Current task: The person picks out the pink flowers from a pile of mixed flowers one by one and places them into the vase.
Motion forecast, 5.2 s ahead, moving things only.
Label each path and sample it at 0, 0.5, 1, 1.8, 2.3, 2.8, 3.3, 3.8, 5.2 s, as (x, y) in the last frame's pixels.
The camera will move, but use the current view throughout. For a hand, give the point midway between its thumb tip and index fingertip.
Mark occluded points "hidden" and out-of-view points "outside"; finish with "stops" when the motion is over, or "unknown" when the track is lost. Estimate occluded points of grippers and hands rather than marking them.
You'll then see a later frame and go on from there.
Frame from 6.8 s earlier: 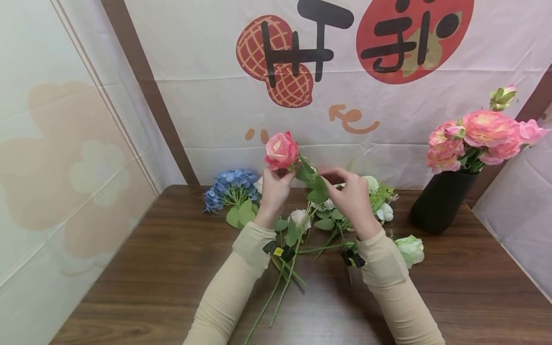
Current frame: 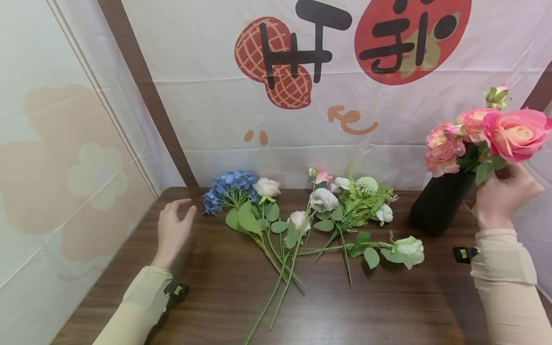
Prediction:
coral pink rose with cream center: (518, 135) (517, 134) (516, 132) (501, 134) (499, 134) (500, 137) (506, 140) (502, 144) (501, 143)
left hand: (180, 203) (173, 205) (165, 207) (163, 207) (163, 207) (162, 207) (163, 207) (177, 201) (224, 178)

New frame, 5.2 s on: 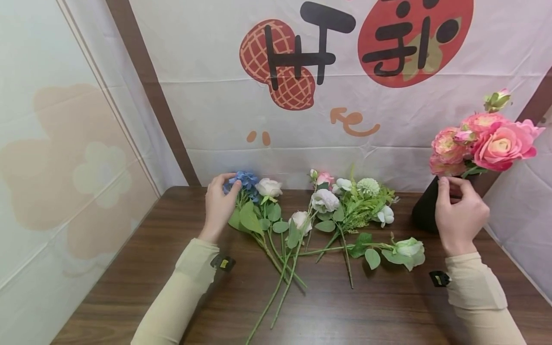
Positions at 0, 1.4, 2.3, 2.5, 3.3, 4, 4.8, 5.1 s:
light pink rose: (325, 179) (325, 179) (325, 179) (325, 179) (320, 180) (315, 184) (313, 184) (313, 178)
left hand: (227, 177) (275, 180) (307, 177) (310, 179) (306, 193) (299, 198) (296, 197) (300, 192)
right hand: (433, 178) (362, 180) (356, 176) stops

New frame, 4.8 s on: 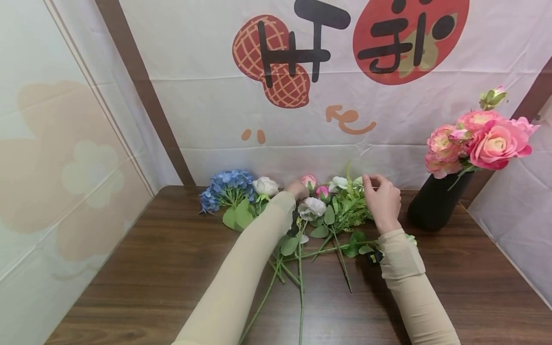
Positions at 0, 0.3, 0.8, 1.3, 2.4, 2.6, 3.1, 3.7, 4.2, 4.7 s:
light pink rose: (309, 182) (309, 176) (307, 169) (306, 158) (292, 147) (288, 145) (273, 141) (269, 145) (279, 150) (286, 156)
left hand: (292, 196) (297, 190) (297, 188) (295, 179) (291, 168) (289, 167) (279, 161) (279, 164) (290, 169) (296, 175)
right hand: (353, 175) (354, 174) (354, 175) (351, 176) (343, 177) (340, 176) (333, 173) (320, 172) (310, 177) (305, 189)

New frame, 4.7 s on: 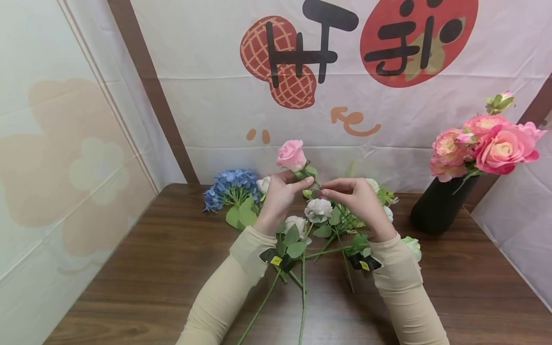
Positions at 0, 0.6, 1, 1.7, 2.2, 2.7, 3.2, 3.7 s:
light pink rose: (292, 156) (295, 157) (306, 152) (348, 142) (394, 133) (466, 128) (527, 139) hidden
left hand: (301, 176) (304, 178) (299, 174) (275, 180) (267, 181) stops
right hand: (309, 189) (311, 190) (318, 185) (346, 172) (376, 165) (417, 159) (454, 162) (507, 175)

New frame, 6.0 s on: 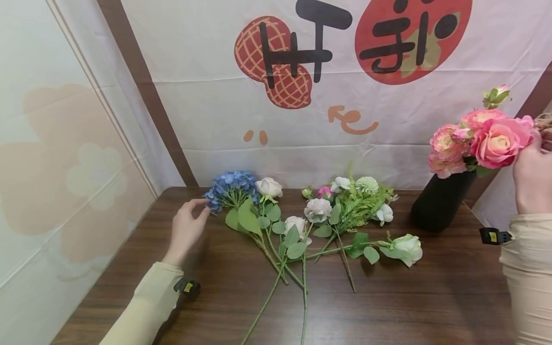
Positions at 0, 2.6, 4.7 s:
light pink rose: hidden (549, 112) (528, 129)
left hand: (197, 204) (182, 202) (165, 207)
right hand: (522, 125) (505, 146) (497, 151)

